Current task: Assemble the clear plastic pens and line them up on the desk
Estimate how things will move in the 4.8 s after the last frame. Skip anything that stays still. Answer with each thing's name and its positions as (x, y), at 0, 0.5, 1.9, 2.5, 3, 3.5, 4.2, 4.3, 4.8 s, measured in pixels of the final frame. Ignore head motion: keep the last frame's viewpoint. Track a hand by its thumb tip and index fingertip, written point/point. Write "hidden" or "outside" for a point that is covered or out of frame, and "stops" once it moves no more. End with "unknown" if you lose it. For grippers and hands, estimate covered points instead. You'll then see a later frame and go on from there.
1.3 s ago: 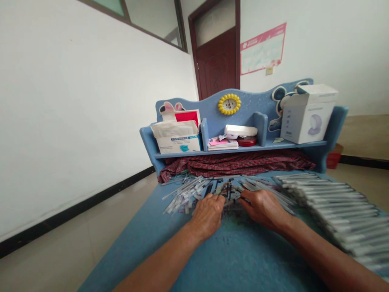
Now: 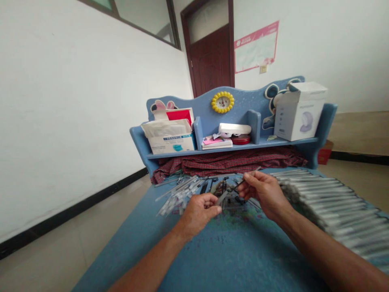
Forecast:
left hand: (222, 210)/(221, 209) (222, 210)/(221, 209) (224, 204)/(225, 206) (225, 207)/(226, 209) (226, 210)/(227, 212) stops
right hand: (244, 173)/(245, 180) (247, 171)/(248, 179) (244, 204)/(244, 203) (239, 200)/(241, 205) (236, 188)/(235, 193) stops

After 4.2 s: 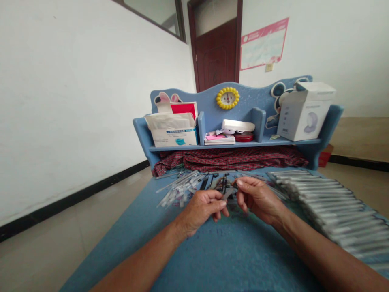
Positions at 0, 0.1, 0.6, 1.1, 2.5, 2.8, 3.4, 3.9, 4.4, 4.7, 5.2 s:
right hand: (237, 182)/(235, 187) (237, 182)/(235, 187) (237, 182)/(236, 186) (237, 182)/(238, 188) (235, 187)/(236, 189) (234, 187)/(235, 189) (232, 189)/(236, 194) (231, 196)/(233, 197) (231, 196)/(235, 202) (231, 194)/(239, 206) (231, 195)/(240, 206)

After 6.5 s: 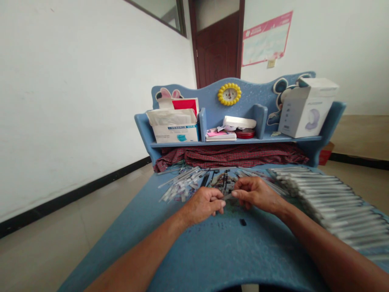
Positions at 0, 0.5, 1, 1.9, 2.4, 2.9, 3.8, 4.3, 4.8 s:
clear plastic pen barrel: (227, 197) (227, 198) (227, 198) (228, 196) (228, 193) (226, 197) (227, 194) (228, 191) (231, 183)
left hand: (226, 205)/(225, 207) (226, 205)/(225, 207) (225, 207)/(225, 210) (222, 204)/(223, 208) (225, 202)/(224, 205) (207, 182)/(207, 190) (192, 186)/(194, 189) (191, 192)/(194, 194) (205, 184)/(207, 185)
right hand: (231, 193)/(237, 199) (230, 195)/(238, 199) (231, 194)/(240, 203) (231, 191)/(241, 199) (232, 189)/(233, 190) (236, 181)/(238, 187) (238, 177)/(240, 184) (239, 175)/(242, 183) (244, 170)/(246, 177)

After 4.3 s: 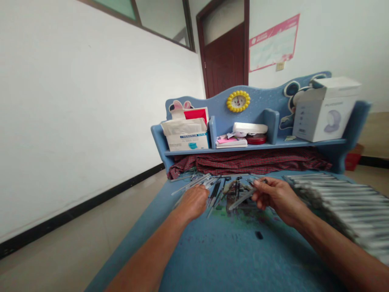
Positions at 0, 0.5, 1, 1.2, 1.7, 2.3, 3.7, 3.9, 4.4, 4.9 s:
clear plastic pen barrel: (242, 199) (245, 190) (243, 187) (242, 189) (243, 189) (242, 193) (243, 202) (243, 201) (245, 193) (240, 199)
left hand: (204, 198)/(207, 201) (218, 191)/(219, 192) (225, 200)/(229, 198) (227, 201)/(230, 201) (228, 203)/(232, 204) (232, 207)/(235, 205) (241, 221)/(241, 221) (240, 221)/(240, 220) (241, 208)/(237, 214) (240, 205)/(235, 213)
right hand: (253, 182)/(257, 190) (258, 176)/(261, 184) (259, 175)/(260, 182) (258, 175)/(259, 183) (257, 176)/(258, 182) (256, 178)/(257, 184) (241, 193)/(246, 201) (241, 193)/(246, 202) (249, 178)/(249, 180) (250, 203)/(245, 200)

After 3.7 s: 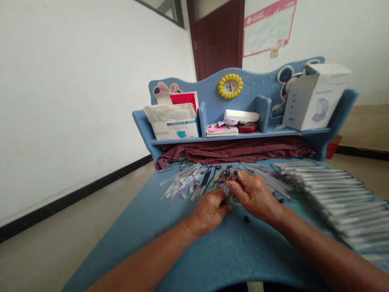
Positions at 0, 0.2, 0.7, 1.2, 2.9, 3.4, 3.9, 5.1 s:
clear plastic pen barrel: (230, 191) (231, 190) (233, 182) (228, 188) hidden hidden hidden hidden
left hand: (228, 209)/(228, 209) (228, 209)/(228, 208) (229, 197)/(224, 202) (228, 194)/(223, 202) (219, 193)/(220, 197) (218, 193)/(218, 197) (200, 176)/(200, 180) (203, 191)/(200, 196)
right hand: (229, 182)/(233, 190) (229, 183)/(233, 191) (237, 168)/(237, 170) (238, 191)/(233, 189) unknown

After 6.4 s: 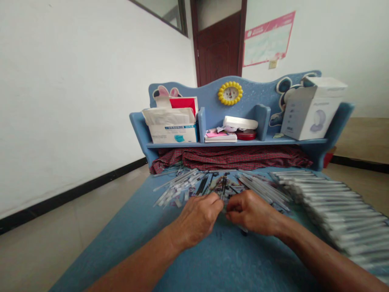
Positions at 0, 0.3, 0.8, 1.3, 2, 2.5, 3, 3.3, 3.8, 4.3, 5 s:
clear plastic pen barrel: (223, 210) (217, 192) (212, 188) (216, 189) (200, 185) (201, 191) (204, 193) (206, 196) (214, 201) (215, 205) (219, 212)
thin pen ink refill: hidden (239, 192) (236, 190) (228, 206) (248, 176) (229, 207) (225, 222) (224, 232) (224, 230) (218, 218) hidden
left hand: (218, 210)/(221, 212) (208, 199)/(210, 199) (208, 195)/(209, 196) (212, 199)/(214, 201) (206, 184)/(207, 192) (202, 182)/(202, 190) (207, 185)/(207, 195) (207, 186)/(209, 197) (217, 190)/(217, 200) (218, 191)/(221, 203) (223, 197)/(226, 215)
right hand: (231, 214)/(235, 223) (246, 195)/(250, 198) (249, 198)/(248, 204) (226, 197)/(229, 209) (244, 176)/(243, 178) (231, 213)/(220, 209) (230, 224)/(213, 222) (227, 231)/(212, 230) (225, 222)/(213, 215) (216, 237)/(211, 200) (232, 205)/(229, 211)

